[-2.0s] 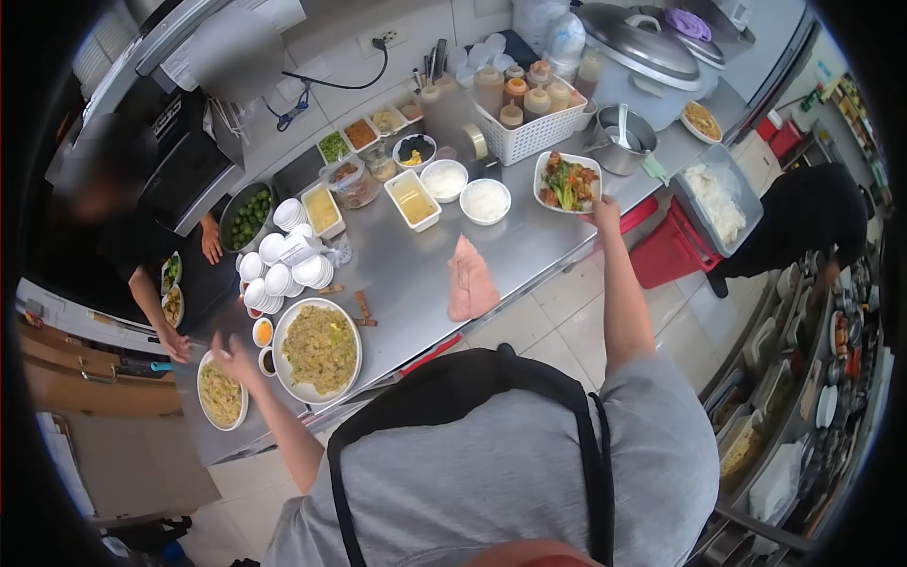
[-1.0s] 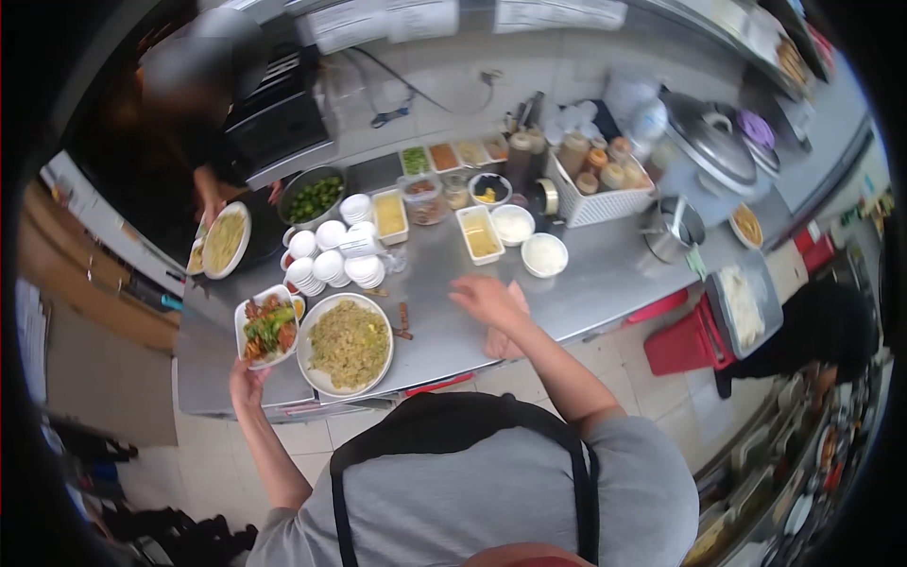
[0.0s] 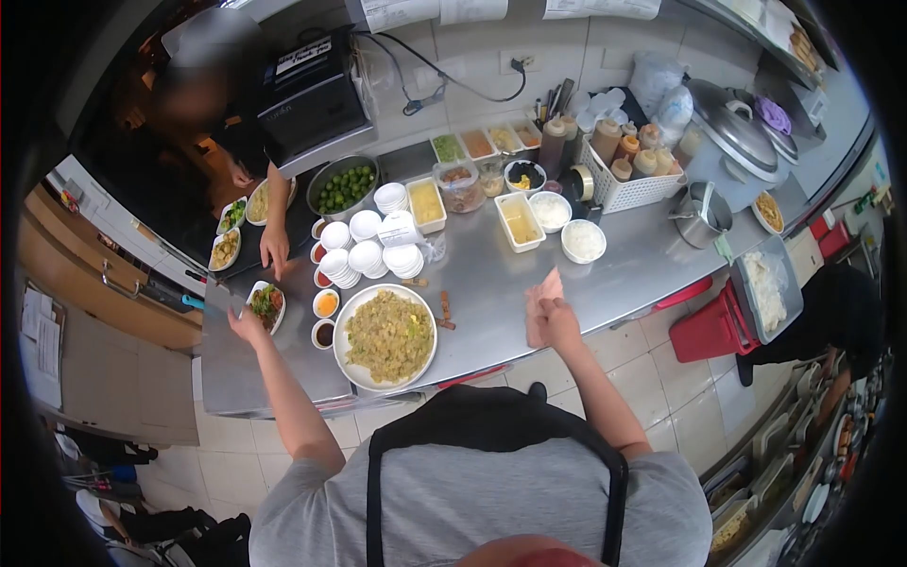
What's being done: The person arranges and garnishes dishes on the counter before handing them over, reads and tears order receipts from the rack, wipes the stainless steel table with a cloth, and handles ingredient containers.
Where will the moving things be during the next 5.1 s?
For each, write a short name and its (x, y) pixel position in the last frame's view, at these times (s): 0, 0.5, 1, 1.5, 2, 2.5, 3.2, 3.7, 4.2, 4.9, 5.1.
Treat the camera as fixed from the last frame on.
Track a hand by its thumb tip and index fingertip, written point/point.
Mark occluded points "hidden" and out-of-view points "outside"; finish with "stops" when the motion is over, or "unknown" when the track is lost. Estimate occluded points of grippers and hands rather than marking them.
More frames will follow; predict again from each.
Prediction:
pink wiping cloth: (543, 309) (685, 335) (762, 373) (801, 329) (786, 245) (772, 238) (743, 264) (661, 288) (504, 317) (434, 207) (461, 185)
large white bowl of noodles: (768, 213) (768, 213) (768, 213) (768, 213) (768, 213) (768, 214) (778, 312) (697, 386) (604, 357) (426, 296) (421, 262)
left hand: (245, 300)/(233, 299) (549, 274)/(554, 263) (741, 319)/(739, 319) (767, 235)/(762, 235) (760, 205)/(754, 208) (762, 224)/(758, 224) (765, 331)/(759, 318) (681, 432)/(667, 415) (580, 419)/(565, 399) (381, 336)/(385, 313) (366, 305)/(376, 285)
right hand: (544, 315)/(545, 301) (726, 321)/(721, 316) (783, 360)/(777, 356) (819, 327)/(816, 320) (793, 243)/(792, 239) (779, 239)/(779, 234) (759, 251)/(747, 258) (671, 300)/(664, 301) (526, 331)/(521, 330) (439, 202)/(430, 200) (466, 187)/(458, 185)

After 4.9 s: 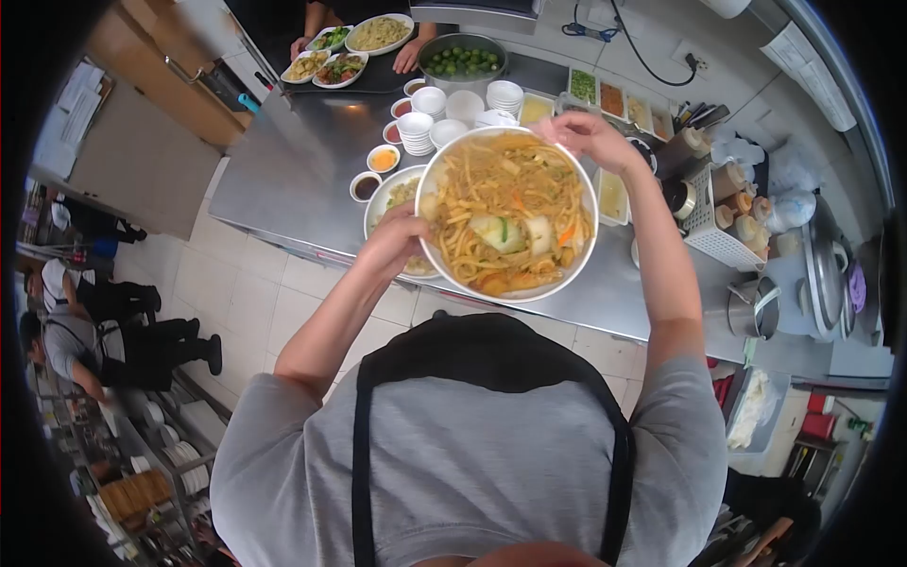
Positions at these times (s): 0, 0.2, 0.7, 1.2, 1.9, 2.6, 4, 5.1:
pink wiping cloth: (553, 133) (591, 132) (597, 253) (565, 266) stops
large white bowl of noodles: (506, 215) (526, 174) (583, 140) (501, 119) (512, 86) (524, 90) (338, 120) (305, 127)
left hand: (435, 229)/(450, 206) (440, 189)/(459, 174) (497, 151)/(507, 148) (426, 144)/(431, 134) (453, 106)/(454, 101) (466, 113)/(470, 109) (315, 160)/(321, 154) (351, 109)/(343, 99)
right hand: (566, 133)/(556, 125) (602, 137)/(593, 130) (629, 234)/(626, 227) (611, 129)/(609, 123) (580, 94)/(576, 90) (577, 57)/(571, 56) (648, 140)/(646, 123) (656, 431)/(662, 429)

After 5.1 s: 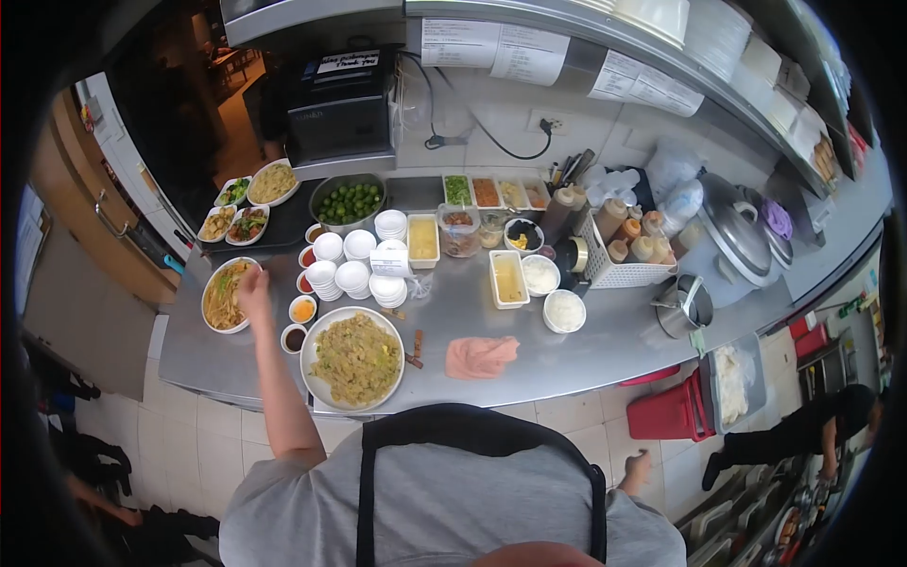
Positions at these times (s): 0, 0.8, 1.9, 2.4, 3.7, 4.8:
left hand: (264, 270)/(256, 261) (500, 210)/(492, 198) (500, 86)/(499, 81) (502, 70)/(508, 65) (489, 84)/(499, 85) (401, 119)/(384, 110)
right hand: (637, 453)/(642, 449) (607, 42)/(624, 7) (580, 44)/(600, 9) (580, 44)/(599, 9) (580, 44)/(599, 11) (555, 39)/(580, 0)

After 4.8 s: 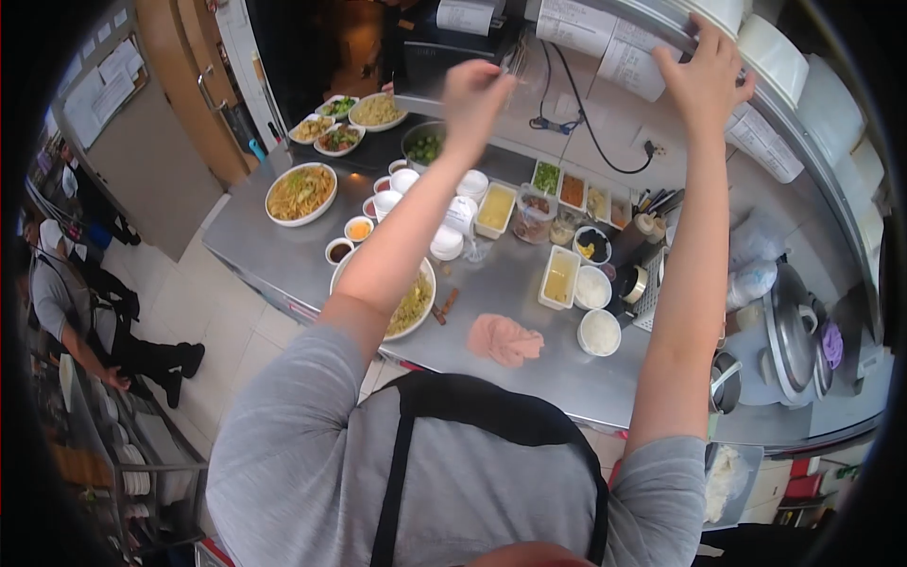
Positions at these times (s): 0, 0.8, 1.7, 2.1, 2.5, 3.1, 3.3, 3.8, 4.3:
white paper order receipt: hidden (510, 165) (484, 256) (496, 336) (505, 350) (490, 362) (457, 339) (462, 436) hidden
white paper order receipt: hidden hidden (641, 238) (777, 183) (788, 192) (793, 197) hidden hidden hidden
left hand: (506, 77)/(492, 64) (485, 165)/(474, 128) (466, 244)/(469, 214) (486, 328)/(502, 314) (493, 346)/(509, 330) (480, 364)/(490, 334) (451, 358)/(452, 317) (441, 403)/(467, 379) (459, 474)/(461, 467)
right hand: (667, 47)/(697, 18) (509, 187)/(550, 140) (664, 248)/(660, 234) (784, 198)/(790, 185) (797, 202)/(803, 192) (806, 196)/(814, 192) (652, 286)/(658, 265) (476, 458)/(478, 435) unknown

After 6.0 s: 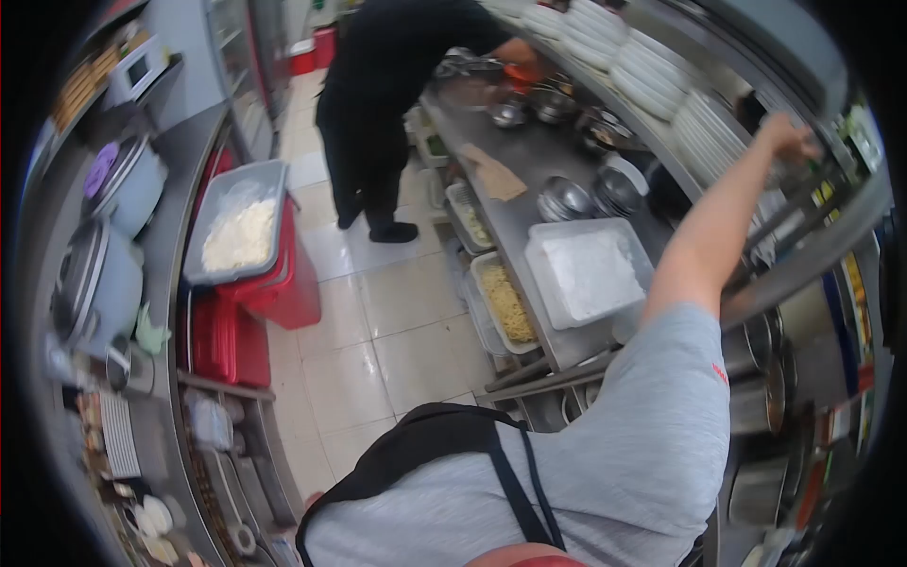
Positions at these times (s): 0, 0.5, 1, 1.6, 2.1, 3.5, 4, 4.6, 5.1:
left hand: (342, 431)/(340, 428) (336, 545)/(339, 546) outside outside outside unknown
right hand: (793, 118)/(807, 127) (292, 82)/(288, 79) (189, 547)/(194, 546) outside outside unknown

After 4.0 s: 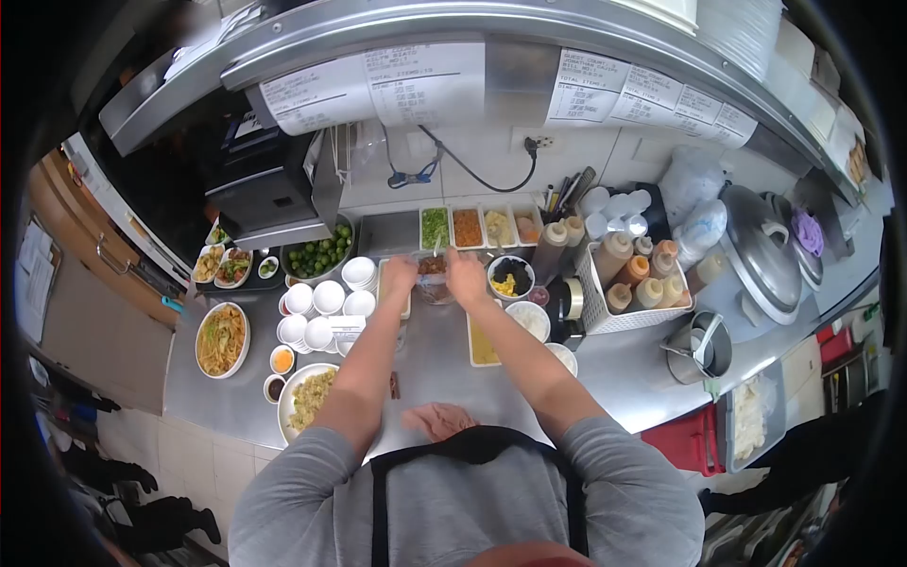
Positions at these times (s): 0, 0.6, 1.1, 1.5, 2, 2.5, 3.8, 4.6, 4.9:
pink wiping cloth: (438, 420) (438, 420) (438, 420) (438, 420) (438, 420) (438, 420) (438, 420) (448, 390) (441, 345)
left hand: (418, 259)/(412, 262) (406, 268)/(409, 266) (427, 264)/(417, 257) (417, 270)/(419, 269) (416, 277)/(422, 275) (417, 264)/(418, 261) (264, 144)/(261, 137) (330, 332)/(326, 319) (315, 407)/(310, 399)
right hand: (450, 266)/(452, 246) (465, 269)/(471, 261) (456, 275)/(459, 266) (467, 274)/(462, 269) (455, 278)/(455, 275) (454, 258)/(454, 256) (469, 375)/(465, 368) (444, 360)/(441, 359) (419, 367)/(418, 345)

